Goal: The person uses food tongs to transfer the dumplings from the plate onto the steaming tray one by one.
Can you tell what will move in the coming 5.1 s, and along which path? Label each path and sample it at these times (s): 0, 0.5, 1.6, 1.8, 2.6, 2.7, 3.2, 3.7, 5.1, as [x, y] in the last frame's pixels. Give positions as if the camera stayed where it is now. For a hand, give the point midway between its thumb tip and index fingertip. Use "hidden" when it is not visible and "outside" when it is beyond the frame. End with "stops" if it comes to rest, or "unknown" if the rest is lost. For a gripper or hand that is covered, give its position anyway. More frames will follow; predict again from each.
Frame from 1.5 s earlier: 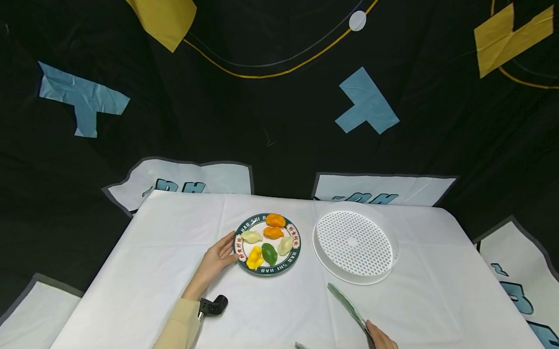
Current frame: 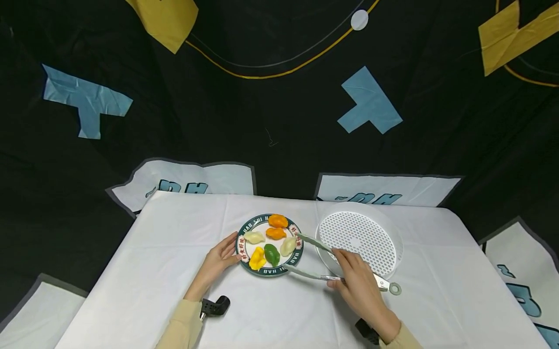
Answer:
green and steel food tongs: [342, 270] [336, 262] [336, 255] [336, 252] [344, 246] [346, 246] [363, 247] [388, 247] [421, 253]
cream white dumpling: [287, 246] [287, 246] [290, 247] [289, 244] [297, 236] [299, 235] [315, 230] [341, 227] [371, 230]
right hand: [323, 263] [318, 256] [316, 252] [316, 249] [328, 245] [330, 245] [345, 243] [370, 243] [401, 246]

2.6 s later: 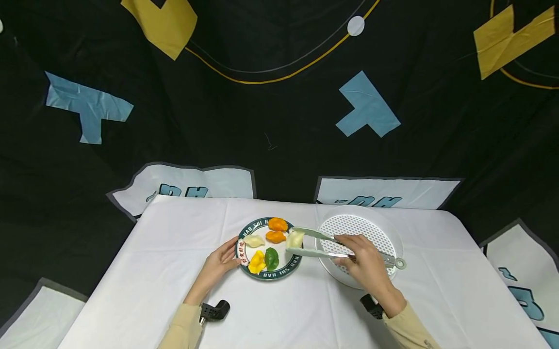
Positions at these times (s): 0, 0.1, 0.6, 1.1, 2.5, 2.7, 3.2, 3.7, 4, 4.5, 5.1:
green and steel food tongs: [343, 249] [346, 249] [363, 249] [388, 249] [421, 256] [422, 256] [406, 252] [376, 250] [356, 252] [331, 259] [319, 263]
cream white dumpling: [296, 238] [299, 238] [314, 233] [340, 230] [370, 233] stops
right hand: [327, 248] [329, 248] [344, 246] [369, 246] [400, 249] [400, 248] [385, 246] [358, 247] [338, 249] [312, 256] [300, 261]

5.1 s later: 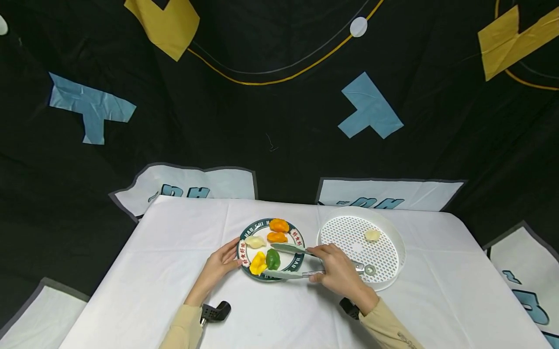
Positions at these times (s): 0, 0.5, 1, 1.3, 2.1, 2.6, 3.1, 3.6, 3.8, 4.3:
green and steel food tongs: [321, 265] [318, 264] [319, 262] [322, 258] [348, 251] [379, 255] [410, 265] [431, 272] [435, 274] [440, 276]
green dumpling: [273, 259] [273, 258] [274, 256] [276, 251] [301, 237] [330, 236] [360, 238] [378, 242] [381, 243] [382, 253]
right hand: [301, 262] [299, 262] [301, 260] [304, 256] [331, 248] [360, 251] [389, 258] [407, 263] [410, 264] [415, 266]

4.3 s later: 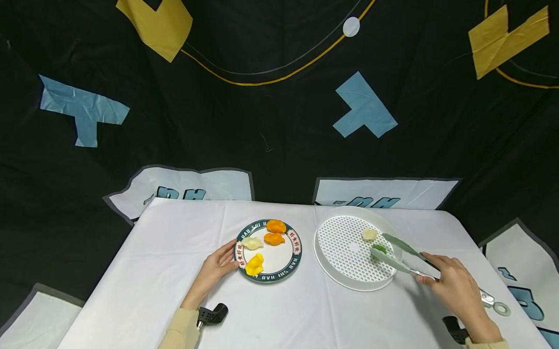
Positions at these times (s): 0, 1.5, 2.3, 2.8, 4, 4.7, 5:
green and steel food tongs: [437, 274] [367, 258] [314, 271] [303, 274] [304, 273] [326, 266] [339, 262]
yellow dumpling: [254, 265] [254, 265] [254, 265] [254, 265] [257, 262] [278, 251] [292, 244]
right hand: [412, 265] [348, 254] [295, 270] [284, 272] [287, 270] [307, 262] [322, 257]

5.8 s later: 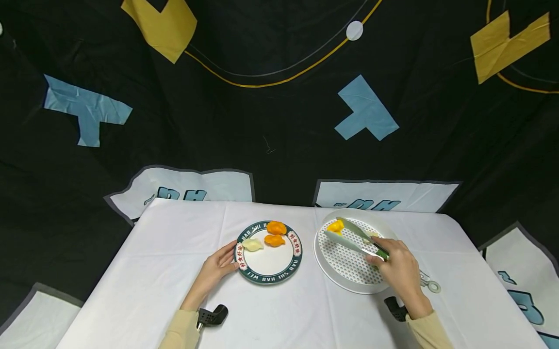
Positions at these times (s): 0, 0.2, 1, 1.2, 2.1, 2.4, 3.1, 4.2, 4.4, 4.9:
green and steel food tongs: [380, 254] [384, 254] [394, 253] [393, 253] [384, 250] [370, 250] [321, 254] [293, 257] [292, 256] [299, 256]
yellow dumpling: [335, 227] [342, 226] [354, 226] [353, 226] [349, 227] stops
right hand: [361, 246] [367, 245] [375, 244] [375, 244] [365, 242] [352, 243] [303, 250] [274, 254] [274, 253] [281, 251]

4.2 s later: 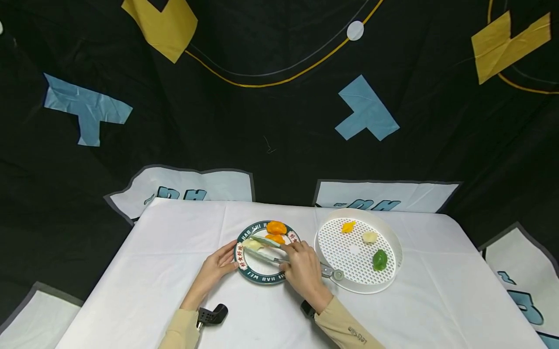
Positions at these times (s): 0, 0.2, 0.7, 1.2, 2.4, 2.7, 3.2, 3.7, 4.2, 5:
green and steel food tongs: [293, 257] [292, 256] [299, 256] [317, 254] [372, 255] [378, 256] [378, 258] [377, 258] [367, 255] [328, 257]
cream white dumpling: [252, 244] [252, 245] [254, 243] [268, 239] [326, 229] [332, 229] [335, 234] stops
right hand: [274, 254] [274, 252] [281, 251] [299, 250] [353, 247] [358, 246] [358, 248] [357, 249] [348, 248] [309, 252]

